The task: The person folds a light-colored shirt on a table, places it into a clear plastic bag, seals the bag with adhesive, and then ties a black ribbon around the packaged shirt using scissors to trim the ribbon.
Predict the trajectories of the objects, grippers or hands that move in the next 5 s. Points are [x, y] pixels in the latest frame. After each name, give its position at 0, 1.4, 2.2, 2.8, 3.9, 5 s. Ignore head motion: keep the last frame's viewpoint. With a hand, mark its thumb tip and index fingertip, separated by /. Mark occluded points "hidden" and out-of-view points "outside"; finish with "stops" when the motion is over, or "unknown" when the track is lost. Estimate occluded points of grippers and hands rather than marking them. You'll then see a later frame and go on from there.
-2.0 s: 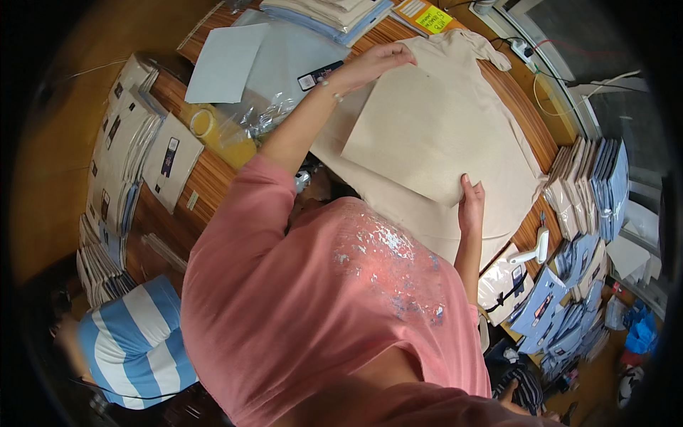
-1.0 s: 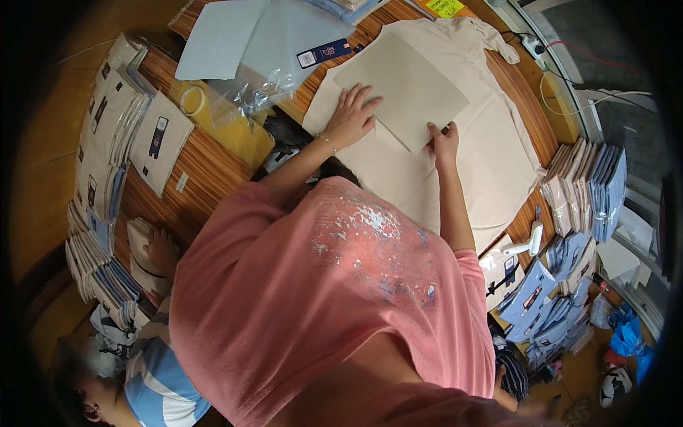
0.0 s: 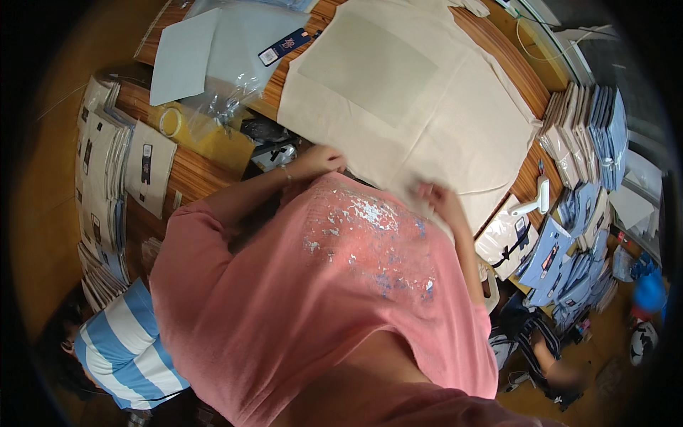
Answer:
cream long-sleeved shirt: [406, 112] [484, 121] [472, 138] [406, 98] [460, 148] [480, 177]
left hand: [341, 164]/[342, 160] [418, 75]/[416, 71] [395, 103]/[401, 96] [354, 69]/[346, 46] [302, 93]/[300, 87] [321, 70]/[314, 60]
right hand: [423, 191]/[423, 191] [519, 169]/[519, 169] [461, 184]/[484, 180] [433, 22]/[438, 29] [454, 185]/[454, 181] [489, 220]/[493, 210]

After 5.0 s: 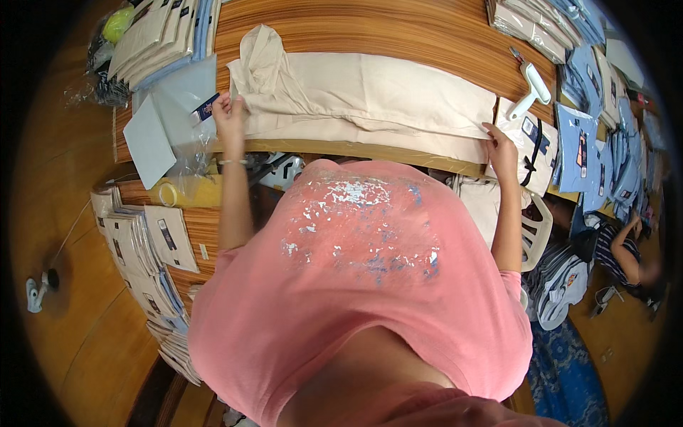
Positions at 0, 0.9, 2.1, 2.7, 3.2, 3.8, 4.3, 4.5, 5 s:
cream long-sleeved shirt: [361, 101] [378, 101] [392, 104] [394, 102] [364, 100] [325, 99] [333, 103] [344, 104] [374, 104]
left hand: [246, 93]/[237, 89] [371, 120]/[379, 105] [363, 127]/[377, 108] [359, 125]/[374, 107] [373, 130]/[387, 110] [261, 85]/[257, 69] [300, 80]/[294, 89] [276, 82]/[267, 70] [339, 110]/[346, 75]
right hand: [490, 139]/[488, 127] [493, 103]/[497, 97] [432, 139]/[442, 115] [432, 138]/[442, 114] [444, 117]/[452, 97] [302, 49]/[292, 49] [402, 112]/[410, 108] [423, 96]/[428, 100] [480, 124]/[485, 125]

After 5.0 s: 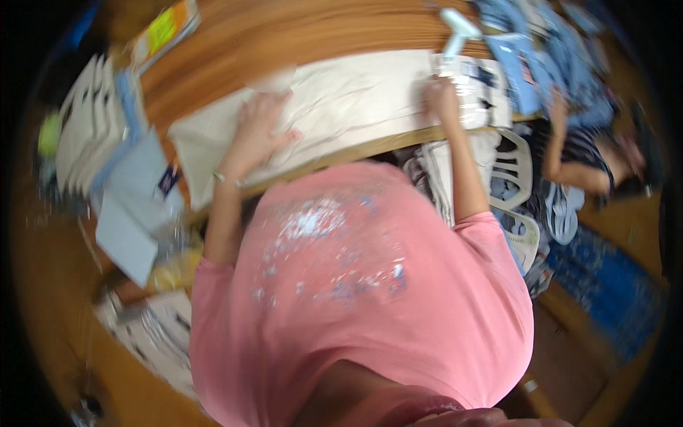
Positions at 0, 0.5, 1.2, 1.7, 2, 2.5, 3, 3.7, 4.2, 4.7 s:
cream long-sleeved shirt: [320, 112] [375, 90] [390, 100] [345, 102] [343, 98] [359, 96] [334, 105] [318, 112] [296, 120] [291, 131]
left hand: [291, 133]/[282, 97] [349, 101]/[355, 84] [350, 101]/[353, 87] [340, 105]/[349, 92] [334, 108]/[342, 97] [334, 109]/[343, 95] [347, 105]/[357, 86] [380, 93]/[381, 87] [354, 89]/[334, 73] [387, 117]/[360, 97]
right hand: [424, 83]/[428, 83] [405, 158]/[407, 150] [400, 245]/[401, 245] [460, 158]/[452, 163] [443, 123]/[429, 124] [426, 110]/[419, 105] [425, 95]/[422, 89] [420, 90]/[420, 71] [402, 85]/[396, 76] [370, 68]/[349, 70]

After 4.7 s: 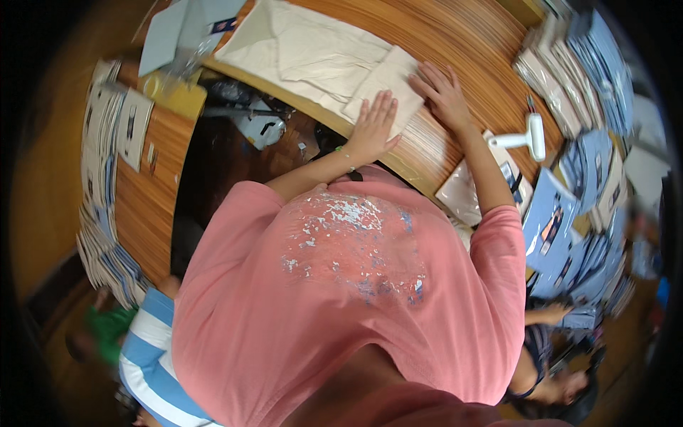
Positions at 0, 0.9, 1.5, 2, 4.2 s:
cream long-sleeved shirt: [326, 69] [336, 63] [335, 59] [337, 63] [365, 85]
left hand: [399, 137]/[396, 100] [287, 44]/[290, 36] [285, 39]/[285, 38] [279, 35]/[282, 36] [305, 99]/[304, 96]
right hand: [430, 94]/[412, 76] [369, 28]/[374, 28] [365, 10]/[362, 13] [361, 13]/[359, 11] [374, 149]/[380, 147]

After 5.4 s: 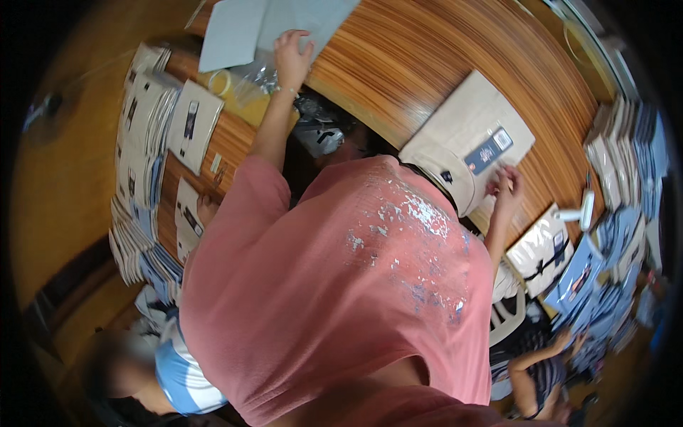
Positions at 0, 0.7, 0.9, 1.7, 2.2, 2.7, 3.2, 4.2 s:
clear plastic bag: [293, 37] [287, 26] [279, 27] [164, 40] outside outside [553, 55] [565, 75]
left hand: [315, 42]/[305, 37] [272, 51]/[273, 54] [264, 46]/[257, 42] [127, 24]/[129, 23] outside outside [497, 1]/outside [516, 14]/[522, 9]
right hand: [502, 171]/[504, 167] [295, 51]/[296, 40] [297, 51]/[295, 42] [307, 58]/[294, 45] [300, 28]/outside [518, 19]/[515, 11] [590, 105]/[599, 113] [595, 126]/[599, 117]

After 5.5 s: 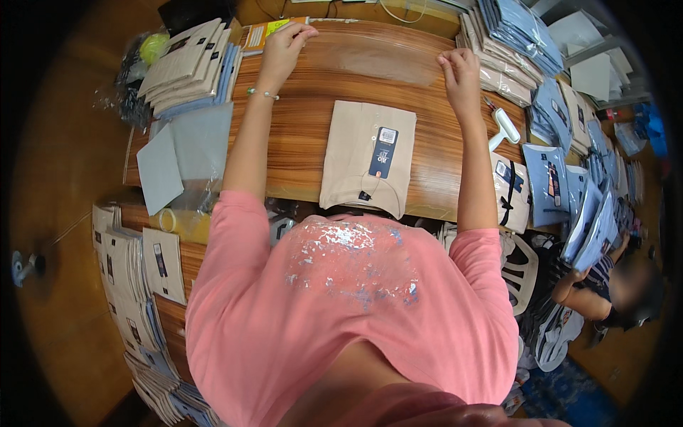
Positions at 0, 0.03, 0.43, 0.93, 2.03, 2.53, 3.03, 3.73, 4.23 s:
clear plastic bag: [376, 56] [380, 56] [357, 73] [390, 74] [374, 79] [382, 83] [372, 138] [366, 158] [365, 157]
left hand: [313, 30]/[316, 31] [313, 29]/[316, 31] [370, 47]/[369, 42] [368, 92]/[390, 91] [343, 99]/[337, 92] [345, 114]/[341, 106] [333, 181]/[333, 172] [322, 207]/[321, 209] [321, 206]/[321, 207]
right hand: [438, 59]/[441, 59] [438, 60]/[440, 60] [356, 72]/[365, 60] [434, 74]/[427, 67] [415, 116]/[412, 113] [418, 128]/[419, 129] [405, 190]/[407, 190] [400, 219]/[403, 224] [399, 205]/[399, 209]

